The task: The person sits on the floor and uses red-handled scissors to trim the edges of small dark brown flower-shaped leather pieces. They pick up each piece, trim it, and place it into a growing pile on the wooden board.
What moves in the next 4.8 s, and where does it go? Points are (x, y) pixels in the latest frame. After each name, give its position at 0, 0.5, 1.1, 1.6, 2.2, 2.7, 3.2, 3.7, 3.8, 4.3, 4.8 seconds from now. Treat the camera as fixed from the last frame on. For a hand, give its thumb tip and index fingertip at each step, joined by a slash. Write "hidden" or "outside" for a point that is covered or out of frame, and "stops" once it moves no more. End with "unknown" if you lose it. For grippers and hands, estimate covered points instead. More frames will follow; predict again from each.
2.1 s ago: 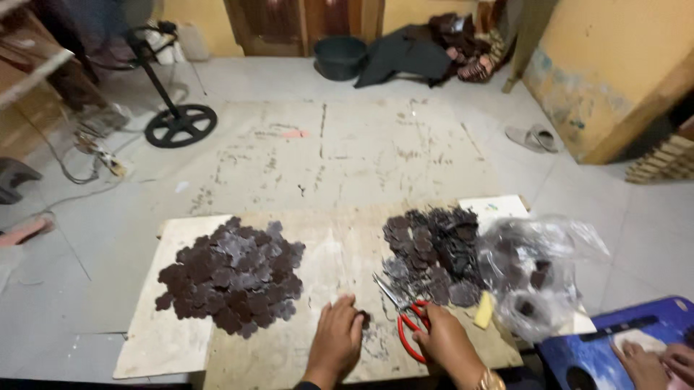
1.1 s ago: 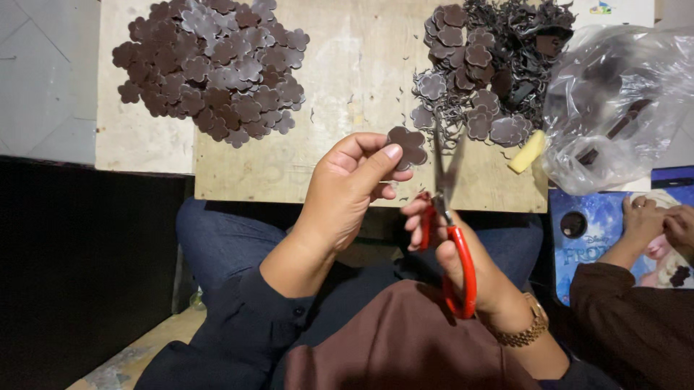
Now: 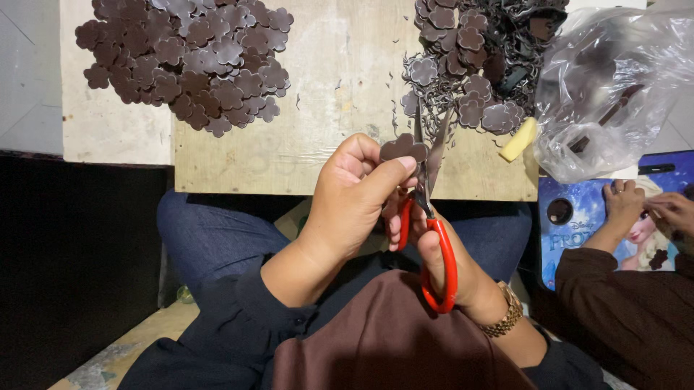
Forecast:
red-handled scissors: (425, 206) (425, 202) (420, 205) (418, 205) (415, 209) (414, 213) (416, 212) (414, 211) stops
dark brown flower-shaped leather piece: (404, 155) (406, 155) (397, 152) (395, 151) (389, 149) (391, 151) (396, 151) (393, 152) (393, 152) (386, 157) (390, 163)
left hand: (404, 162)/(383, 165) (408, 164)/(387, 166) (397, 157)/(381, 155) (393, 154)/(380, 155) (388, 152)/(375, 150) (389, 156)/(380, 144) (396, 160)/(382, 151) (394, 159)/(380, 153) (391, 160)/(380, 151) (385, 162)/(371, 152) (389, 172)/(373, 159)
right hand: (432, 240)/(391, 215) (435, 225)/(392, 226) (428, 228)/(400, 236) (425, 228)/(402, 240) (420, 229)/(402, 244) (423, 249)/(391, 239) (423, 245)/(389, 235) (424, 237)/(402, 242) (425, 238)/(403, 242) (421, 245)/(403, 246) (430, 254)/(395, 246)

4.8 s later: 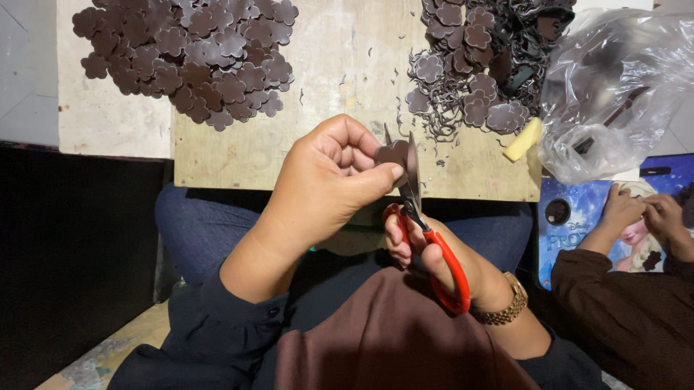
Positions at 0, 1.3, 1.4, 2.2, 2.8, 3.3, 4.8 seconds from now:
red-handled scissors: (414, 211) (414, 210) (414, 210) (421, 213) (428, 212) (427, 208) (420, 207)
dark brown flower-shaped leather piece: (395, 161) (396, 161) (398, 161) (401, 173) (416, 179) (416, 175) (398, 168)
left hand: (394, 170)/(378, 156) (396, 170)/(380, 159) (398, 169)/(384, 158) (403, 177)/(397, 172) (418, 178)/(410, 185) (414, 173)/(406, 184) (399, 168)/(392, 166)
right hand: (434, 254)/(397, 245) (428, 246)/(395, 238) (430, 247)/(393, 237) (441, 245)/(394, 242) (452, 249)/(389, 232) (437, 233)/(395, 235) (425, 233)/(407, 242)

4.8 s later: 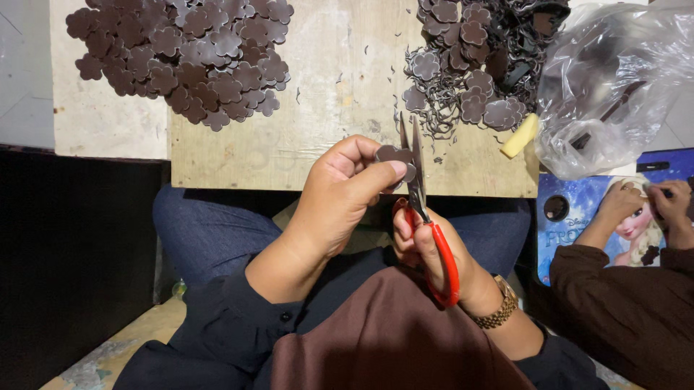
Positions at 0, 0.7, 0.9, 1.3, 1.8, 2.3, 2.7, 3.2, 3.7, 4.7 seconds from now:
red-handled scissors: (419, 205) (413, 208) (410, 209) (410, 206) (408, 205) (418, 206) (414, 210) (408, 213) stops
dark brown flower-shaped leather piece: (396, 166) (381, 151) (379, 154) (383, 152) (383, 150) (378, 142) (382, 158) (385, 166) stops
left hand: (397, 166)/(390, 164) (382, 153)/(385, 154) (382, 156)/(381, 162) (385, 153)/(385, 164) (386, 152)/(383, 163) (374, 149)/(382, 141) (377, 163)/(383, 149) (383, 171)/(380, 153) (388, 174)/(379, 136) (388, 180)/(374, 143)
right hand: (424, 230)/(406, 240) (424, 232)/(386, 227) (420, 239)/(384, 229) (414, 232)/(391, 234) (411, 229)/(394, 239) (429, 239)/(394, 231) (432, 240)/(384, 238) (419, 255)/(379, 236) (415, 250)/(381, 235) (427, 266)/(381, 245)

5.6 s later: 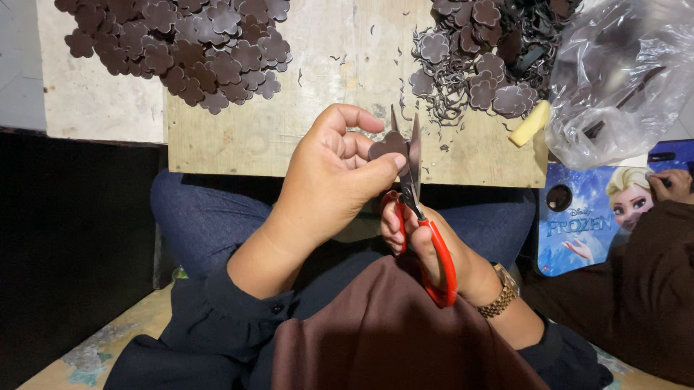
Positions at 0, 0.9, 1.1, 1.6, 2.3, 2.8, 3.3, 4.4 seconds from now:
red-handled scissors: (411, 199) (418, 209) (419, 209) (426, 207) (426, 205) (428, 201) stops
dark brown flower-shaped leather piece: (390, 154) (401, 172) (402, 176) (414, 176) (419, 175) (426, 176) (404, 171) (399, 147)
left hand: (396, 160)/(380, 129) (402, 173)/(396, 169) (403, 176)/(396, 174) (413, 176)/(406, 178) (412, 167)/(409, 161) (416, 167)/(407, 163) (396, 163)/(397, 154) (394, 159)/(391, 148)
right hand: (424, 232)/(393, 231) (440, 249)/(376, 217) (446, 250)/(383, 218) (445, 247)/(396, 232) (442, 241)/(395, 224) (435, 231)/(402, 225) (436, 224)/(410, 227) (444, 243)/(395, 212)

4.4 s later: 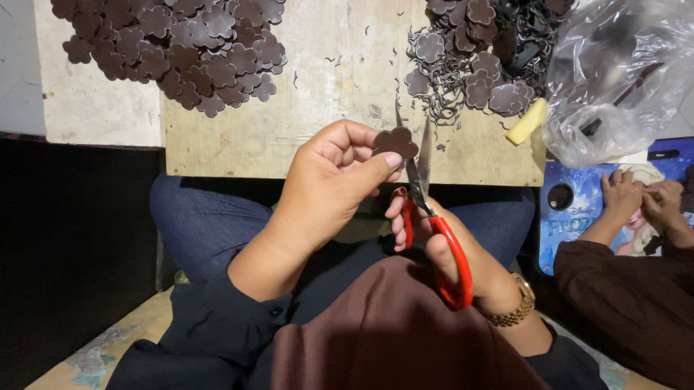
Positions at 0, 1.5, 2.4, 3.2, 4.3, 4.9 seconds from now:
dark brown flower-shaped leather piece: (395, 147) (399, 136) (394, 141) (400, 149) (407, 171) (407, 169)
left hand: (389, 160)/(387, 148) (396, 150)/(382, 148) (390, 152)/(379, 145) (398, 159)/(387, 156) (406, 177)/(401, 175) (405, 164)/(403, 162)
right hand: (440, 242)/(392, 212) (427, 234)/(388, 219) (423, 231)/(396, 229) (422, 240)/(390, 226) (446, 242)/(393, 233) (439, 234)/(391, 230)

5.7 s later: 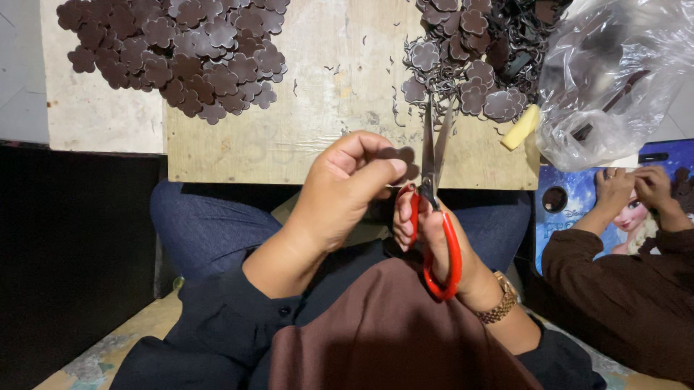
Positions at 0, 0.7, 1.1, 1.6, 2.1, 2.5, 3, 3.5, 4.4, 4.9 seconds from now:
red-handled scissors: (429, 194) (410, 203) (411, 202) (406, 204) (406, 202) (408, 203) (404, 208) stops
dark brown flower-shaped leather piece: (399, 165) (388, 159) (382, 159) (382, 160) (382, 158) (375, 152) (382, 164) (381, 167) stops
left hand: (396, 162)/(394, 155) (389, 166)/(381, 168) (392, 164)/(383, 167) (390, 161)/(380, 170) (391, 162)/(379, 165) (378, 159)/(384, 149) (385, 174)/(366, 144) (381, 178)/(360, 148) (379, 178)/(355, 154) (384, 181)/(366, 159)
right hand: (436, 215)/(404, 219) (421, 235)/(379, 220) (425, 234)/(380, 218) (414, 236)/(378, 225) (413, 226)/(391, 238) (412, 235)/(380, 219) (420, 250)/(383, 235) (427, 245)/(402, 250) (428, 252)/(402, 252) (424, 254)/(395, 246)

